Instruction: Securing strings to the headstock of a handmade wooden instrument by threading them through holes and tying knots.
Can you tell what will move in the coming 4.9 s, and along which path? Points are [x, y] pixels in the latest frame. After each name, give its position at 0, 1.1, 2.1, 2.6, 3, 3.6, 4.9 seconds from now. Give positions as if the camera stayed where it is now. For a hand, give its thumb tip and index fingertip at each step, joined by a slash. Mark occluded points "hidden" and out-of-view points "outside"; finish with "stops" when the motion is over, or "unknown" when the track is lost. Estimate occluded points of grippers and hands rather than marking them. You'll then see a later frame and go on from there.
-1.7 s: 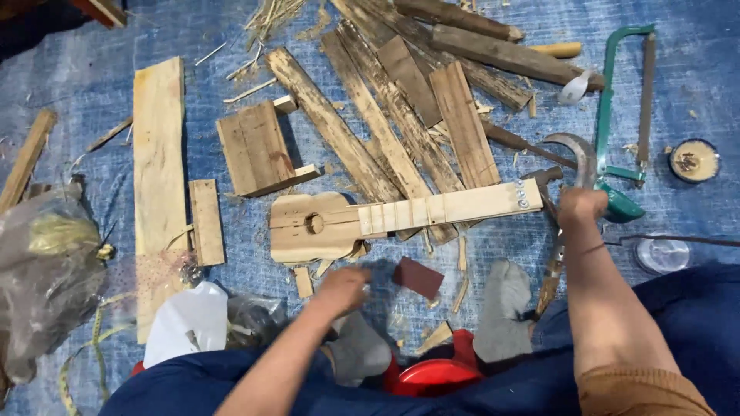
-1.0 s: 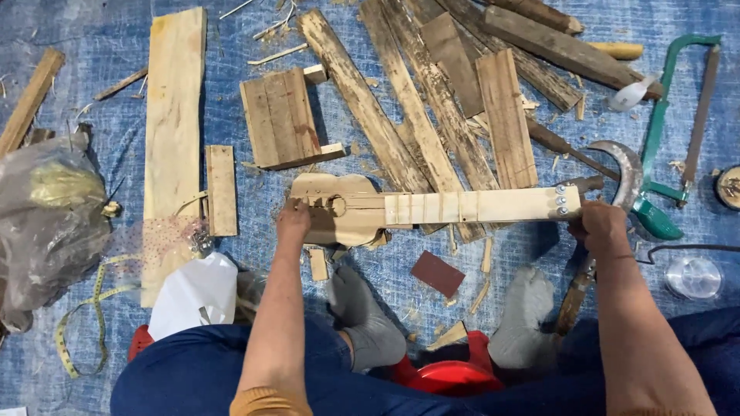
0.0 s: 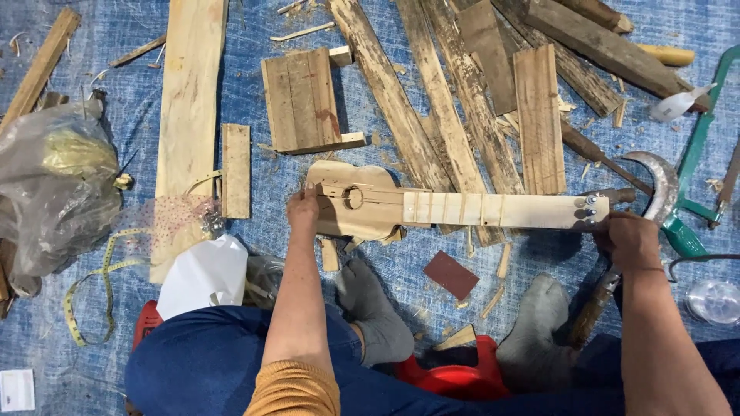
handmade wooden ukulele: [445, 208] [444, 206] [437, 226] stops
left hand: [309, 189]/[305, 195] [300, 183]/[305, 202] [279, 159]/[261, 153] [425, 299]/[418, 259] [484, 403]/[487, 358] [469, 373]/[473, 337] [474, 355]/[474, 322]
right hand: [608, 218]/[604, 211] [607, 211]/[601, 210] [641, 195]/[634, 198] outside [632, 272]/[628, 276] [493, 294]/[491, 284] [497, 256]/[492, 248]

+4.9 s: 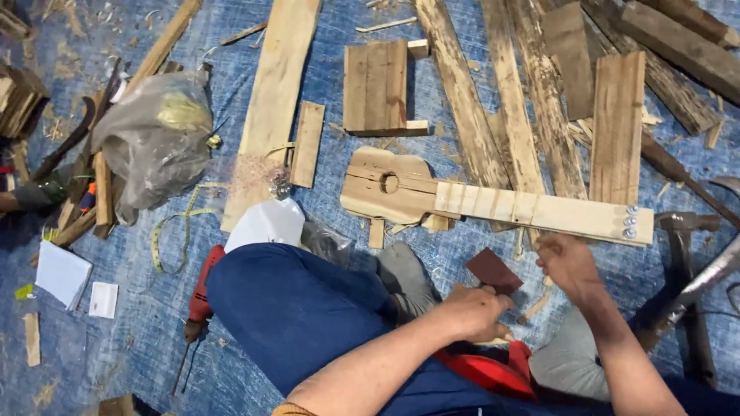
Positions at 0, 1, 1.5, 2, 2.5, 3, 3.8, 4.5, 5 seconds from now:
left hand: [503, 334]/[507, 306] [506, 334]/[509, 304] [508, 334]/[510, 300] [329, 223]/[330, 214] [174, 238]/[174, 236] [246, 203]/[244, 199] [359, 169]/[358, 157] [384, 182]/[381, 161] [382, 190]/[379, 170]
right hand: [542, 251]/[538, 243] [661, 215]/[664, 211] [656, 228]/[653, 223] [632, 227]/[629, 220] [634, 205]/[626, 208] [698, 221]/[684, 223] outside outside outside

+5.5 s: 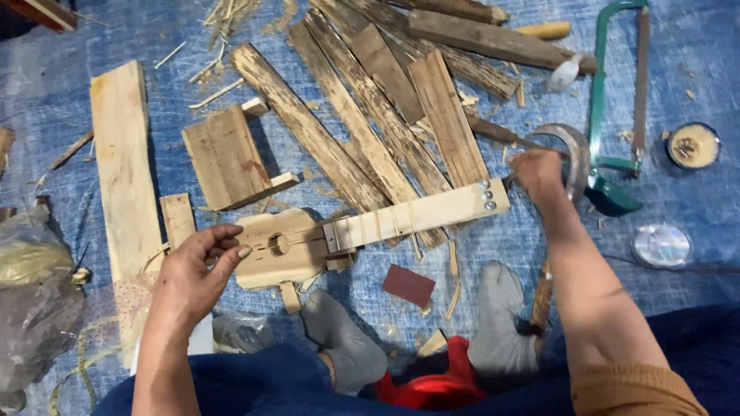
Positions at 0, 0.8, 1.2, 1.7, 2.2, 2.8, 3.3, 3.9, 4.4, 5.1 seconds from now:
thin clear nylon string: hidden hidden hidden hidden hidden [386, 257] [358, 239] [318, 217] [308, 224] hidden
left hand: [246, 252]/[237, 232] [248, 247]/[242, 223] [249, 245]/[242, 219] [256, 255]/[251, 226] [273, 255]/[273, 231] [369, 261]/[371, 262] [326, 242]/[326, 245] [283, 232]/[288, 231] [290, 234]/[292, 229] [116, 231]/[116, 217]
right hand: [515, 160]/[518, 162] [525, 134]/[526, 139] [471, 171]/[470, 171] [396, 299]/[393, 296] [395, 280]/[394, 282] [396, 247]/[397, 248] [487, 191]/[482, 197] [588, 123]/[585, 134] unknown

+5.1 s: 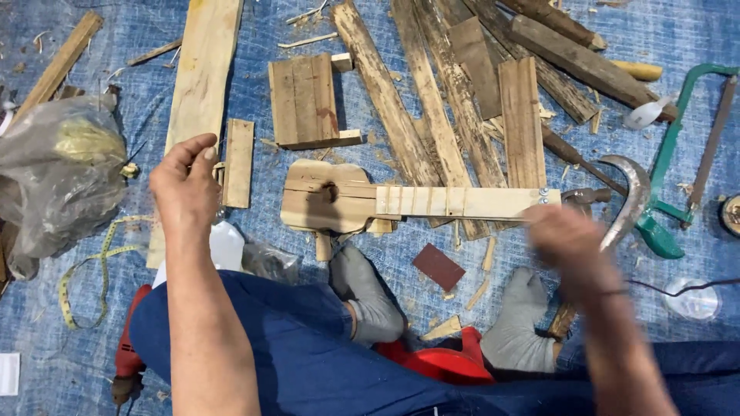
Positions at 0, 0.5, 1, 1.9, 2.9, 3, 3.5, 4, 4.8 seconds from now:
thin clear nylon string: hidden hidden hidden [388, 198] [430, 219] [433, 221] [429, 217] [431, 221] [441, 208]
left hand: [208, 153]/[212, 141] [272, 167]/[271, 145] [332, 195]/[338, 170] [333, 202]/[337, 198] [405, 211]/[413, 200] [408, 213]/[415, 204] [418, 220]/[422, 209] [408, 222]/[397, 183] [409, 213]/[415, 205]
right hand: [538, 223]/[530, 231] [421, 305]/[416, 306] [421, 250]/[415, 232] [448, 193]/[438, 191] [458, 226]/[503, 176] [449, 229]/[464, 198] [439, 235]/[435, 216] [454, 228]/[440, 224] [478, 211]/[491, 162]

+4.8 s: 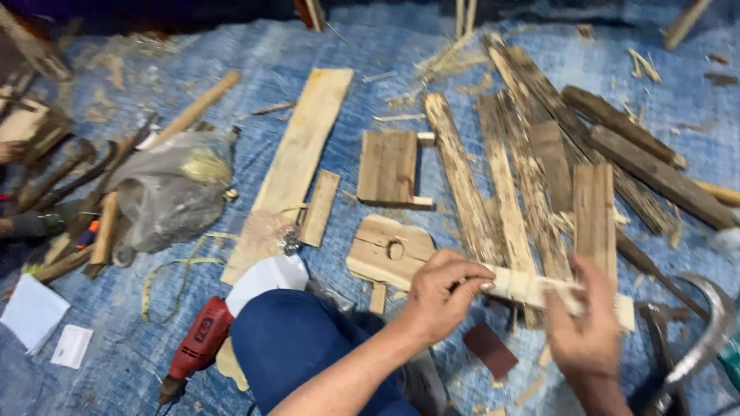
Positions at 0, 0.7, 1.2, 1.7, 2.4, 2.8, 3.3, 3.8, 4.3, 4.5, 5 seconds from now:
thin clear nylon string: [515, 285] [503, 286] [508, 285] [507, 289] [516, 299] [512, 297] [518, 301] [509, 298] [513, 295] [517, 298] [522, 297]
left hand: [481, 282]/[489, 276] [488, 277]/[492, 271] [482, 272]/[482, 270] [487, 278]/[488, 273] [504, 302]/[509, 291] [500, 297]/[505, 289] [504, 302]/[510, 295] [502, 298]/[504, 297] [501, 290]/[504, 299] stops
right hand: [549, 299]/[570, 255] [526, 306]/[520, 293] [540, 302]/[532, 293] [532, 308]/[518, 292] [525, 314]/[522, 292] [523, 312]/[521, 291] [522, 314]/[522, 302] [516, 318]/[516, 300] [524, 314]/[519, 297] [528, 315]/[526, 300] [533, 309]/[545, 292]

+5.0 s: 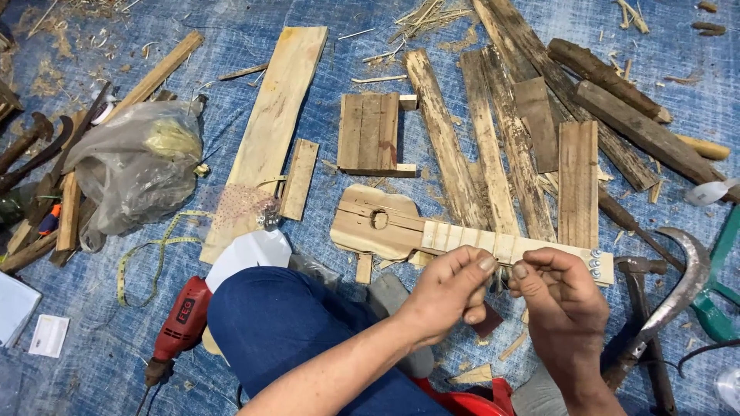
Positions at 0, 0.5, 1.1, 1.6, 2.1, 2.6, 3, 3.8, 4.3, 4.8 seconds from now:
thin clear nylon string: [506, 265] [485, 265] [499, 267] [503, 266] [501, 270] [502, 269] [502, 271] [502, 273] [503, 274] [507, 285]
left hand: [488, 262]/[493, 269] [473, 250]/[477, 252] [488, 269]/[493, 270] [492, 275]/[494, 272] [489, 275]/[490, 269] [491, 277]/[490, 267] [490, 278]/[490, 269] [492, 281]/[493, 267] [494, 281]/[497, 259] [493, 292]/[500, 279]
right hand: [518, 276]/[530, 258] [498, 290]/[498, 271] [516, 279]/[505, 268] [513, 281]/[511, 259] [514, 283]/[517, 268] [511, 286]/[508, 269] [513, 292]/[505, 275] [515, 291]/[506, 280] [514, 293]/[508, 283] [517, 298]/[510, 294]

